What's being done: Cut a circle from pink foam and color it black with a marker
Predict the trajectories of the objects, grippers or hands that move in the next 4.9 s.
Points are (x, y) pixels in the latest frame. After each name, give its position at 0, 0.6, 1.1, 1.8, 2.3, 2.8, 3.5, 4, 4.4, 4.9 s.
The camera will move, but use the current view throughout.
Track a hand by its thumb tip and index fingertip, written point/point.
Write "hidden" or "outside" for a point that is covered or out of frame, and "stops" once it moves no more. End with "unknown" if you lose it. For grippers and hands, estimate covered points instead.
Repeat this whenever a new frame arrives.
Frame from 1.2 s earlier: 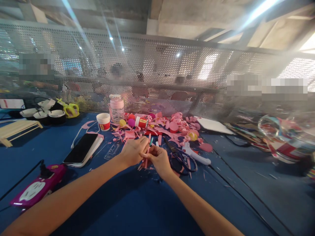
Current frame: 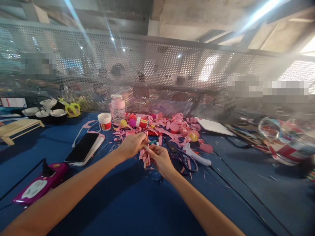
thin teal stick: hidden hidden (149, 148) (147, 142) (148, 144) (148, 148) (146, 140) (149, 142) (149, 139) (133, 122)
left hand: (147, 141)/(145, 143) (146, 141)/(145, 143) (147, 144)/(144, 135) (142, 140)/(149, 140) (145, 142)/(148, 141) (146, 142)/(149, 140) (143, 139)/(149, 138) (146, 142)/(144, 146) (145, 142)/(142, 144) (130, 121)/(131, 123)

